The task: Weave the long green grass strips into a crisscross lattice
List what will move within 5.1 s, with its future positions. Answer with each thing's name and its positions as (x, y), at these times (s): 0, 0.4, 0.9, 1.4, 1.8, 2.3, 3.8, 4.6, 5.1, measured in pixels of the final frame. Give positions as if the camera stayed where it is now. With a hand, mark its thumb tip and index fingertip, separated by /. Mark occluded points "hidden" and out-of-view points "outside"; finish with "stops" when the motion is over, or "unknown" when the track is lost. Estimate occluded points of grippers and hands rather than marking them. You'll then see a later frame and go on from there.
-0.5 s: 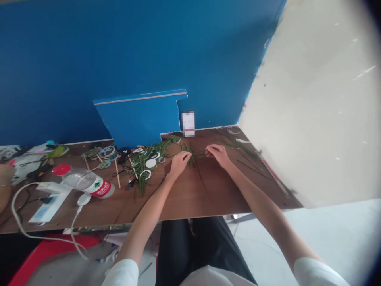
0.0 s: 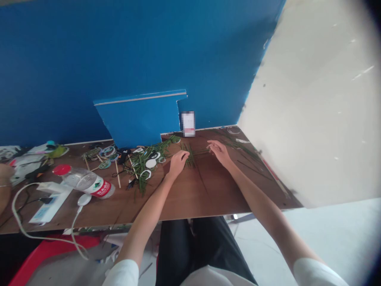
left hand: (188, 154)/(189, 156) (187, 154)/(189, 156) (193, 156)/(194, 151) (200, 161)/(198, 157) (195, 158)/(195, 158) (195, 159)/(194, 159) (195, 159)/(194, 161) (190, 154)/(191, 159) (197, 157)/(198, 164)
right hand: (211, 146)/(208, 142) (209, 148)/(206, 145) (205, 149)/(204, 151) (202, 151)/(200, 153) (200, 153)/(199, 152) (201, 154)/(199, 155) (198, 159)/(198, 161) (209, 147)/(206, 148) (201, 154)/(200, 156)

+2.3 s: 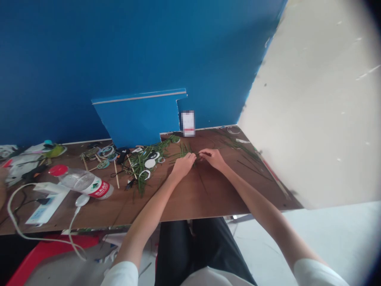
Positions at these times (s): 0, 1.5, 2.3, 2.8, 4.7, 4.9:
left hand: (195, 159)/(194, 159) (195, 160)/(194, 161) (189, 155)/(191, 159) (196, 157)/(198, 164) (169, 152)/(172, 146) (169, 152)/(172, 146)
right hand: (200, 155)/(199, 155) (198, 159)/(198, 161) (209, 147)/(206, 149) (201, 155)/(200, 157) unknown

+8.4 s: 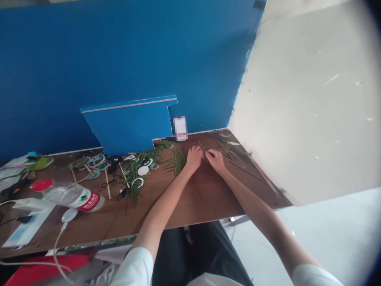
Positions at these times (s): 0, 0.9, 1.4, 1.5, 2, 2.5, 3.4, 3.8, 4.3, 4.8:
long green grass strip: (205, 153) (208, 151) (208, 152) (208, 151) (207, 154) (196, 162) (193, 165) stops
left hand: (202, 154)/(201, 155) (201, 156)/(199, 156) (202, 156)/(202, 156) (202, 155)/(202, 156) (195, 151)/(195, 153) (189, 152)/(190, 152) (189, 157)/(189, 159) (187, 156)/(188, 156) stops
right hand: (206, 153)/(207, 158) (208, 150)/(210, 157) (208, 150)/(209, 157) (208, 150)/(209, 157) (207, 153)/(208, 158) (197, 163)/(199, 165) (196, 165)/(197, 166) stops

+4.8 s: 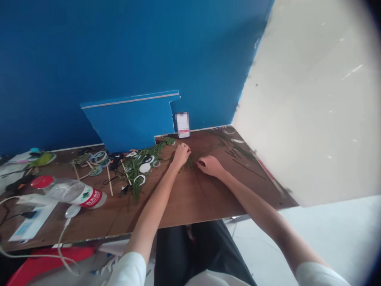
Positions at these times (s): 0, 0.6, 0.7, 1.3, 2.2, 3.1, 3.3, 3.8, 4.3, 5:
left hand: (189, 152)/(190, 152) (189, 151)/(190, 152) (189, 151)/(190, 152) (190, 152)/(192, 152) (191, 153)/(192, 153) (184, 154)/(184, 150) (187, 160)/(185, 151) (192, 162)/(189, 151) (191, 162)/(189, 152) (181, 160)/(181, 153)
right hand: (198, 163)/(201, 166) (198, 163)/(201, 165) (198, 163)/(200, 165) (199, 163)/(201, 166) (198, 163)/(199, 163) (201, 162)/(194, 149) (197, 164)/(191, 147) (194, 166)/(189, 149) (193, 165)/(188, 149) (193, 154)/(189, 152)

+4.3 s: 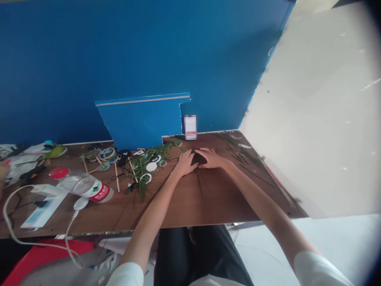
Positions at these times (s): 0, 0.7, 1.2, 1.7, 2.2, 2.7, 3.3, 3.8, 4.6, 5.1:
left hand: (197, 164)/(195, 153) (188, 161)/(188, 154) (190, 164)/(189, 156) (179, 164)/(183, 157) (185, 169)/(185, 158) (188, 170)/(187, 158) (189, 166)/(186, 157) (186, 166)/(185, 157) (180, 168)/(182, 157) (180, 169)/(183, 158)
right hand: (199, 167)/(195, 150) (200, 155)/(196, 153) (197, 157)/(194, 155) (201, 161)/(195, 152) stops

